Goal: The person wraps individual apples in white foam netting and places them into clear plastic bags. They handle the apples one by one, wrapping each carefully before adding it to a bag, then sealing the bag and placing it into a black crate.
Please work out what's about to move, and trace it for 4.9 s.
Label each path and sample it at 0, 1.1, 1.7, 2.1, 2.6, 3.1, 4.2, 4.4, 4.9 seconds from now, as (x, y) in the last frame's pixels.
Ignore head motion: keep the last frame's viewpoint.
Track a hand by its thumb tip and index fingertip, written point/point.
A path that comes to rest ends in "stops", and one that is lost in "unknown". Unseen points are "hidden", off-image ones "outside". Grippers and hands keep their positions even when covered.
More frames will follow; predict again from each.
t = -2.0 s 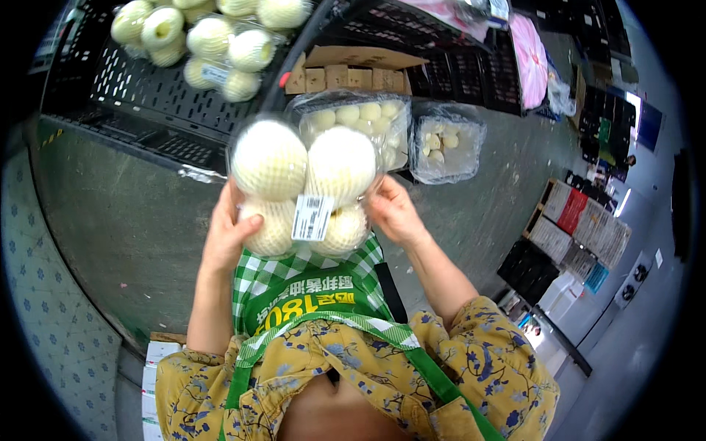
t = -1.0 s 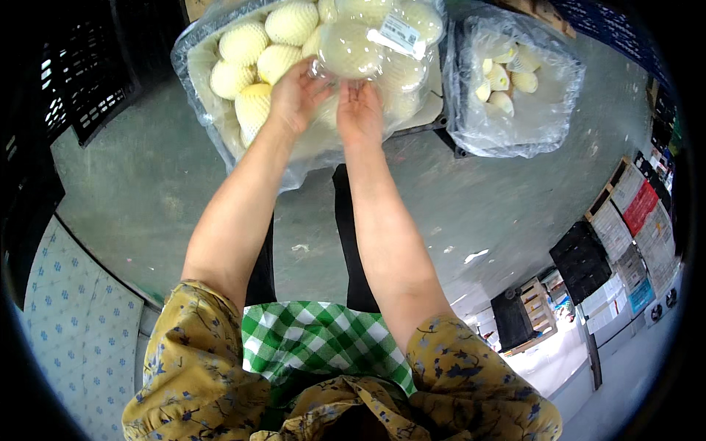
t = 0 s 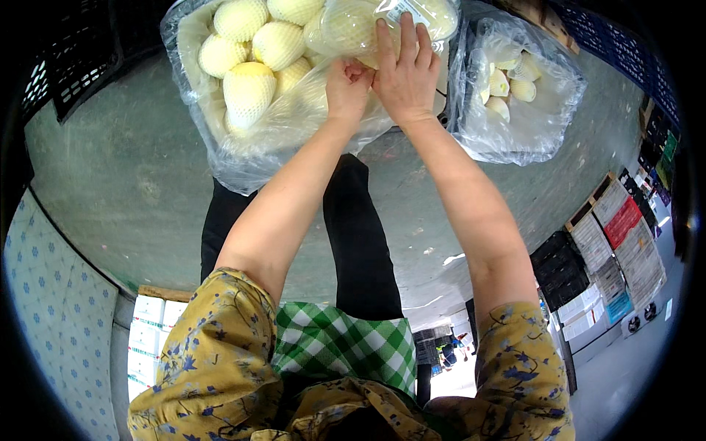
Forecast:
clear clamshell pack of apples: (381, 22) (389, 26) (408, 23) (405, 21) (414, 34) stops
apple in white foam net: (351, 26) (360, 39) (377, 39) (225, 46) (213, 45) stops
large yellow apple: (249, 92) (249, 92) (249, 92) (249, 92) (276, 89) (253, 110) (267, 174) (291, 157) (332, 185)
white foam net sleeve: (249, 99) (249, 99) (249, 99) (249, 99) (277, 97) (258, 140) (255, 209) (279, 185) (273, 135)
left hand: (372, 72)/(363, 66) (347, 81)/(339, 56) (370, 59)/(399, 19) (247, 62)/(224, 15) (237, 93)/(198, 73) (242, 114)/(252, 98) (279, 144)/(331, 117) (293, 111)/(347, 112) (307, 145)/(345, 113)
right hand: (382, 59)/(380, 24) outside (430, 22)/outside (385, 36)/(404, 10) (296, 58)/(307, 67) (262, 137)/(280, 71) (377, 140)/(403, 90) (341, 191)/(374, 85) (409, 135)/(367, 133)

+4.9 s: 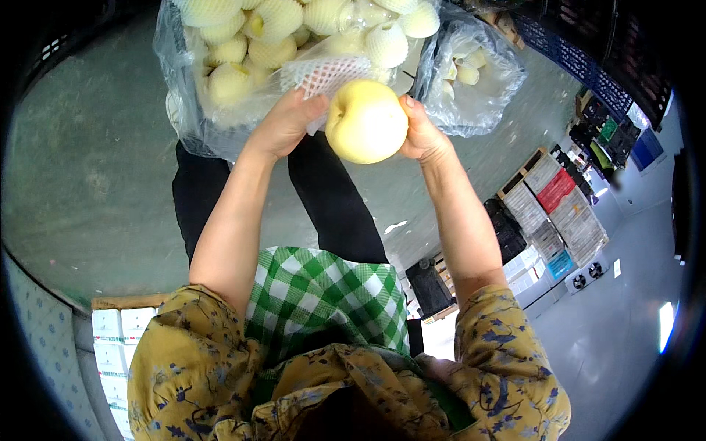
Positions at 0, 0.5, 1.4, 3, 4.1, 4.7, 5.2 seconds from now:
clear clamshell pack of apples: (390, 22) (390, 22) (390, 22) (390, 22) (390, 22) (372, 21) (384, 20)
large yellow apple: (366, 121) (354, 114) (324, 102) (354, 128) (385, 84) (392, 24) (375, 21)
white foam net sleeve: (320, 79) (326, 79) (338, 146) (330, 110) (395, 84) (403, 23) (384, 20)
left hand: (326, 96)/(344, 76) (352, 134)/(356, 78) (285, 73)/(331, 72) (350, 126)/(358, 102) (375, 119)/(375, 58) (363, 47)/(392, 8) (357, 46)/(375, 4)
right hand: (402, 94)/(355, 95) (356, 95)/(374, 89) (327, 142)/(359, 92) (389, 97)/(380, 104) (401, 84)/(380, 73) (472, 14)/(486, 18) (438, 62)/(453, 49)

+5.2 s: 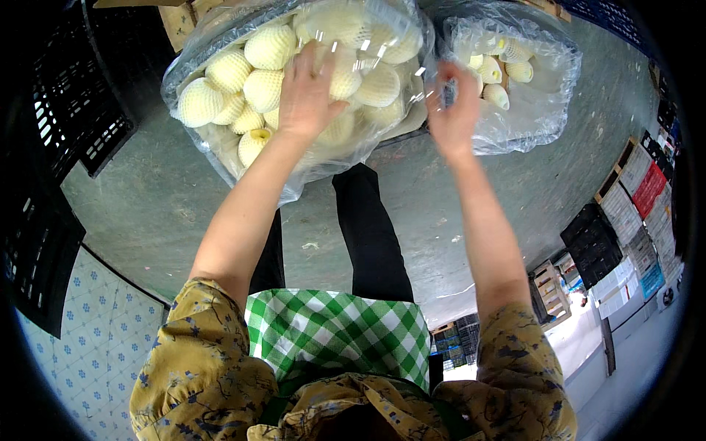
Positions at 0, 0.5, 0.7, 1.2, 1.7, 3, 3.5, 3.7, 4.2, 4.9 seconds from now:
clear clamshell pack of apples: (362, 55) (353, 57) (357, 58) (353, 57) (353, 57) (357, 56) (347, 149) (345, 255) hidden hidden
large yellow apple: (334, 72) (330, 73) (331, 75) (325, 70) (328, 70) (326, 70) (305, 178) (291, 289) outside hidden
white foam net sleeve: (334, 72) (330, 73) (331, 75) (325, 70) (328, 70) (326, 70) (305, 178) (291, 289) outside hidden
left hand: (341, 96)/(336, 47) (288, 77)/(293, 73) (302, 92)/(302, 92) (292, 86)/(291, 80) (295, 88)/(298, 87) (307, 37)/(308, 38) (271, 130)/(295, 119) (202, 239)/(276, 181) unknown
right hand: (435, 84)/(444, 64) (406, 112)/(409, 96) (400, 104)/(404, 96) (390, 102)/(386, 103) (385, 107)/(381, 109) (402, 64)/(398, 67) (426, 151)/(423, 156) (488, 248)/(480, 229) outside unknown

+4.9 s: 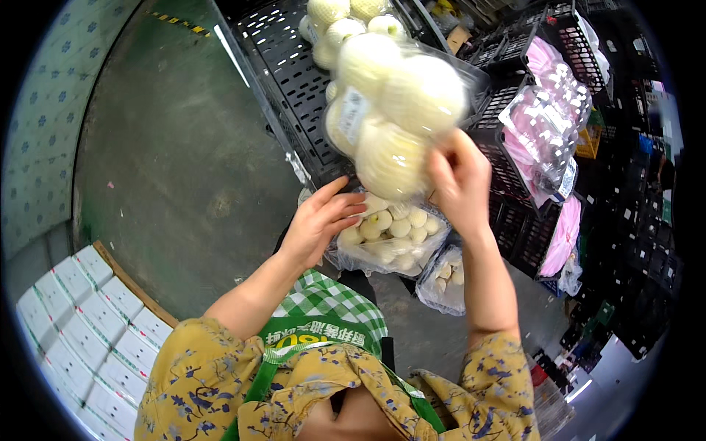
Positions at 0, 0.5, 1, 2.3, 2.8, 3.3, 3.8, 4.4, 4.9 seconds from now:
clear clamshell pack of apples: (395, 112) (333, 120) (344, 122) stops
left hand: (343, 199)/(350, 181) (309, 170)/(317, 158) (330, 156)/(337, 143) (339, 165)/(356, 131) (340, 166)/(357, 133) (362, 182)/(389, 149) (367, 254)/(399, 233) (355, 278)/(364, 256) (359, 256)/(362, 237)
right hand: (432, 156)/(440, 159) (339, 128)/(345, 126) (431, 118)/(432, 119) (340, 334)/(339, 333) (343, 342)/(341, 340) (351, 342)/(349, 342) (371, 317)/(370, 317) (375, 237)/(382, 235) (368, 219)/(377, 217)

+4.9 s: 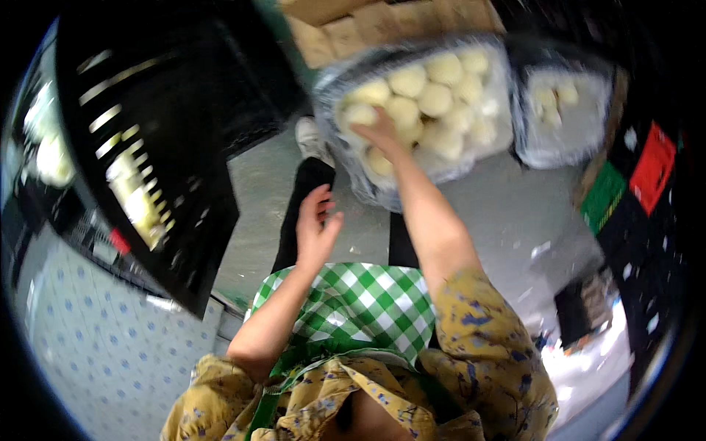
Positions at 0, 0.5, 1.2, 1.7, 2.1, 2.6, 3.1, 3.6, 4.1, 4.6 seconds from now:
apple in white foam net: (359, 117) (322, 281) outside hidden hidden (106, 433) hidden hidden hidden hidden
left hand: (338, 218)/(326, 189) (352, 229)/(364, 204) (381, 418)/(394, 241) (152, 435)/(179, 303) (114, 406)/(116, 317) (101, 391)/(101, 326) unknown
right hand: (352, 130)/(373, 109) (356, 274)/(352, 214) (365, 393)/(516, 290) unknown

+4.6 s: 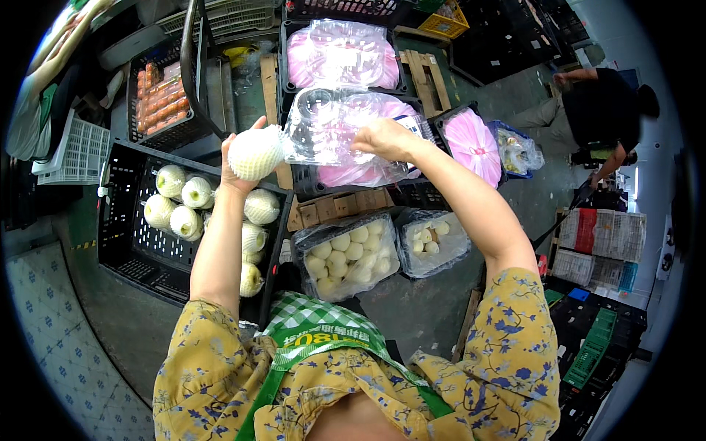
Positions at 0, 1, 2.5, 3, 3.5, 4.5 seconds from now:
apple in white foam net: (256, 153) (267, 174) hidden hidden hidden hidden
empty clear clamshell: (370, 135) (503, 159) hidden hidden hidden hidden
yellow apple: hidden hidden (377, 250) (377, 250) (361, 248) (403, 244)
white foam net sleeve: hidden hidden (377, 250) (377, 250) (361, 248) (403, 243)
left hand: (234, 130)/(267, 117) (240, 165)/(258, 144) unknown
right hand: (354, 146)/(361, 142) (492, 194)/(492, 191) (480, 193)/(482, 187) (376, 251)/(371, 252) (362, 251)/(356, 249) (398, 257)/(405, 250)

